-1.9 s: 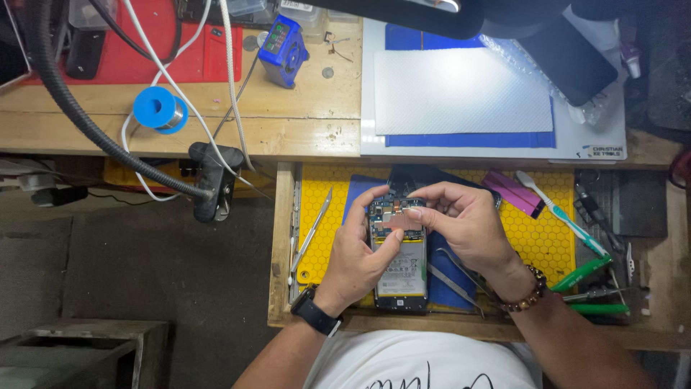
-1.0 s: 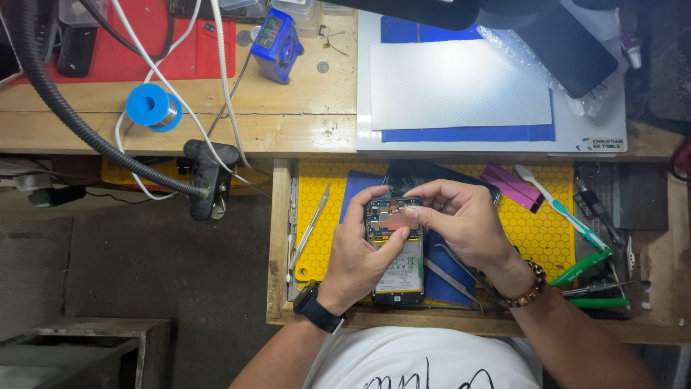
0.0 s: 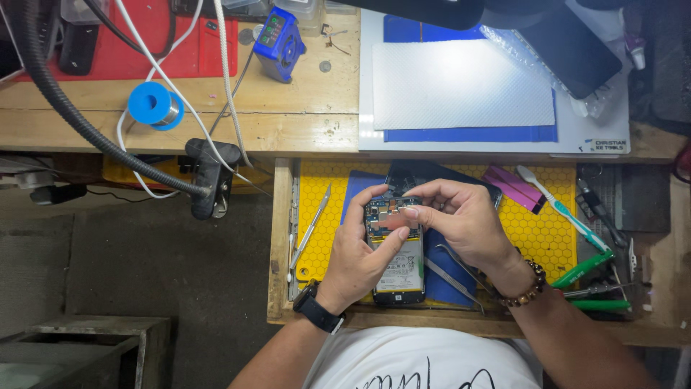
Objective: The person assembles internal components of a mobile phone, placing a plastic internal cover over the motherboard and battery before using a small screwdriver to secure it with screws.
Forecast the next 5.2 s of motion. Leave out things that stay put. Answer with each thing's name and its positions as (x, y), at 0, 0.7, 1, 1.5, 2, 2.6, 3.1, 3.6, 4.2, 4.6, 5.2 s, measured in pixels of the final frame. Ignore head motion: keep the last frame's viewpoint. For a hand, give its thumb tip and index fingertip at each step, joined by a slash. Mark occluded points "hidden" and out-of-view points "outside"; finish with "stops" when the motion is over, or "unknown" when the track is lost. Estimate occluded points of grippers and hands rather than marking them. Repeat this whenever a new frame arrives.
opened smartphone with exposed battery: (396, 251) (397, 252) (394, 241) (390, 234) (392, 235) (393, 238) (394, 240) (394, 243) (393, 239) (356, 203) (392, 149)
wooden drawer with yellow mat: (475, 247) (475, 247) (475, 247) (475, 247) (475, 247) (475, 247) (475, 247) (475, 247) (475, 247) (480, 241) (480, 211)
left hand: (405, 232)/(386, 188) (403, 228)/(386, 192) (387, 214)/(370, 184) (382, 209)/(365, 183) (384, 211)/(368, 181) (391, 214)/(375, 182) (394, 217)/(381, 186) (396, 219)/(384, 190) (399, 213)/(388, 183) (350, 168)/(334, 140) (387, 108)/(370, 80)
right hand: (413, 210)/(407, 197) (410, 211)/(403, 196) (434, 222)/(419, 211) (424, 239)/(413, 223) (417, 221)/(409, 212) (413, 209)/(408, 207) (413, 204)/(408, 199) (413, 206)/(410, 206) (415, 201)/(409, 197) (518, 343)/(520, 320) (528, 296)/(531, 270)

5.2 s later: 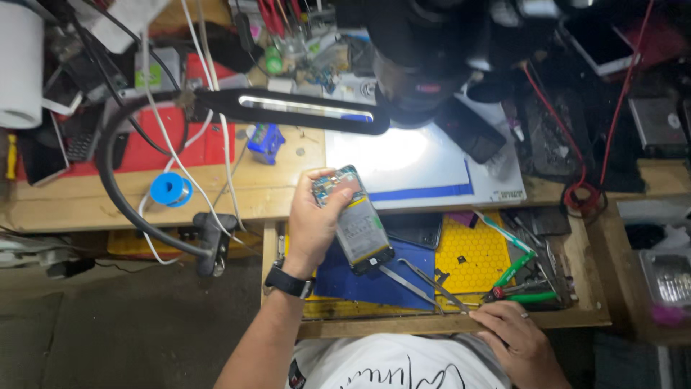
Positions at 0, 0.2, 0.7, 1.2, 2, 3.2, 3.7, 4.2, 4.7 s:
opened smartphone with exposed battery: (354, 219) (372, 210) (382, 202) (387, 189) stops
left hand: (348, 191)/(336, 173) (363, 181)/(354, 167) (368, 187)/(358, 182) (372, 214)/(357, 181) (371, 209)/(358, 182) (371, 217)/(354, 185) stops
right hand: (478, 334)/(475, 310) (461, 318)/(462, 284) (385, 230)/(384, 170) (396, 217)/(377, 166) (384, 220)/(365, 168) (385, 225)/(362, 177) stops

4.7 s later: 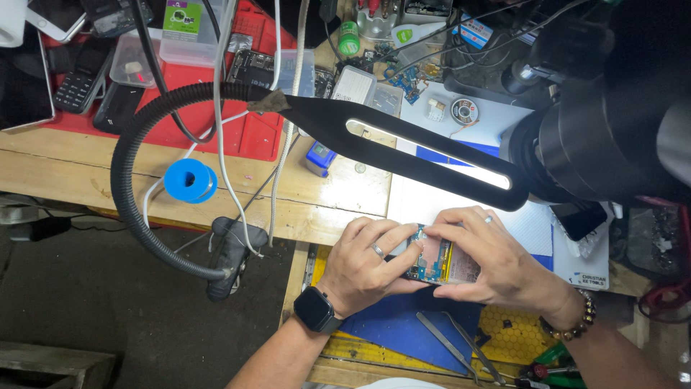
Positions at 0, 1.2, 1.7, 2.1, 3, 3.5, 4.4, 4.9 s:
opened smartphone with exposed battery: (453, 260) (465, 276) (459, 273) (457, 253) stops
curved metal tweezers: (475, 346) (474, 360) (470, 343) (461, 226) (451, 219) stops
left hand: (423, 279)/(418, 245) (426, 291)/(422, 256) (417, 289)/(413, 252) (420, 275)/(416, 235) (414, 273)/(410, 233) (414, 273)/(410, 232) (423, 280)/(411, 231) (423, 282)/(414, 220)
right hand: (438, 301)/(431, 230) (491, 360)/(495, 350) (476, 354)/(484, 341) (478, 243)/(478, 225) (465, 235)/(461, 221) stops

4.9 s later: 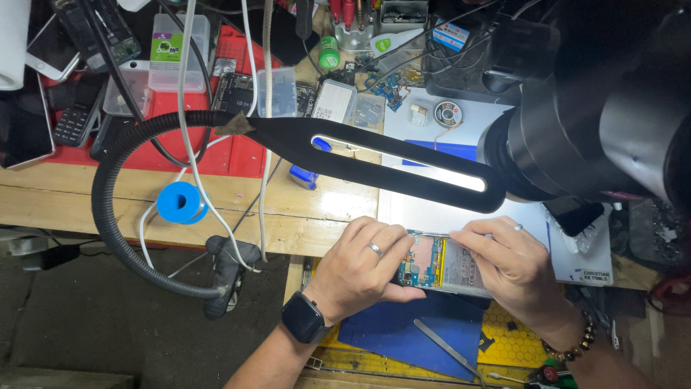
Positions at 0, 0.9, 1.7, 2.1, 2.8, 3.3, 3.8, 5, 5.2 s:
curved metal tweezers: (445, 236) (448, 238) (451, 239) (450, 241) (449, 240) (453, 237) hidden (459, 241) (458, 239)
left hand: (422, 296)/(408, 235) (425, 297)/(413, 241) (426, 295)/(414, 245) (426, 296)/(415, 242) (427, 297)/(413, 242) (425, 295)/(416, 238) (425, 296)/(416, 238) (425, 294)/(423, 241) (424, 293)/(423, 240)
right hand: (465, 247)/(456, 235) (468, 249)/(458, 237) (470, 249)/(463, 240) (468, 251)/(461, 241) (469, 250)/(460, 240) (473, 246)/(464, 236) (493, 294)/(500, 280) (472, 254)/(467, 240) (472, 253)/(467, 239)

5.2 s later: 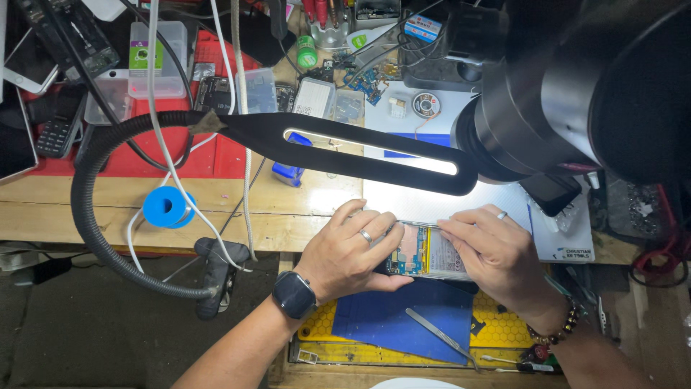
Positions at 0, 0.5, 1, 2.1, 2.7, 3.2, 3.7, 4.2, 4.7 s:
opened smartphone with exposed battery: (437, 252) (434, 251) (435, 252) (439, 256) (438, 268) (378, 312) (337, 339) (343, 335) (338, 333)
curved metal tweezers: (434, 225) (431, 223) (432, 225) (482, 244) hidden hidden (466, 355) (468, 388) (468, 388)
wooden drawer with yellow mat: (452, 314) (452, 314) (452, 314) (452, 314) (452, 314) (452, 314) (452, 314) (451, 327) (450, 346)
left hand: (407, 281)/(399, 229) (407, 281)/(399, 228) (408, 282)/(398, 229) (406, 283)/(400, 231) (409, 306)/(395, 238) (362, 308)/(373, 285) (324, 318)/(335, 298) (332, 312)/(342, 299) (327, 313)/(336, 298)
right hand: (449, 237)/(442, 224) (447, 236)/(440, 223) (448, 238)/(441, 225) (468, 259)/(479, 235) (455, 301)/(473, 233) (391, 373)/(434, 306) outside/(468, 374) outside outside

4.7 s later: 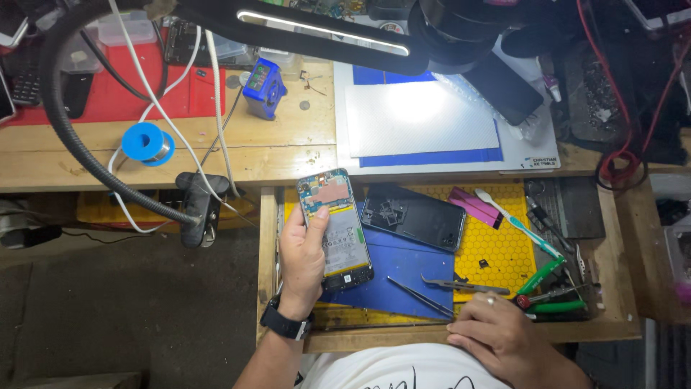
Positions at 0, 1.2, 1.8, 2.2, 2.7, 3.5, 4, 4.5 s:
opened smartphone with exposed battery: (335, 230) (339, 234) (337, 233) (348, 239) stops
black plastic motherboard cover: (387, 211) (423, 212) (414, 218) (412, 202) (353, 204) (349, 206) stops
left hand: (322, 210)/(331, 201) (329, 216)/(337, 204) (329, 218)/(337, 204) (344, 222)/(349, 208) (345, 232)/(349, 204) (331, 213)/(351, 208) (332, 213)/(354, 219) (333, 212)/(354, 218)
right hand: (451, 342)/(453, 330) (431, 206)/(429, 194) (431, 214)/(426, 195) (410, 190)/(405, 171) (342, 196)/(336, 190) (372, 196)/(371, 173) (366, 222)/(366, 186) (367, 227)/(369, 187)

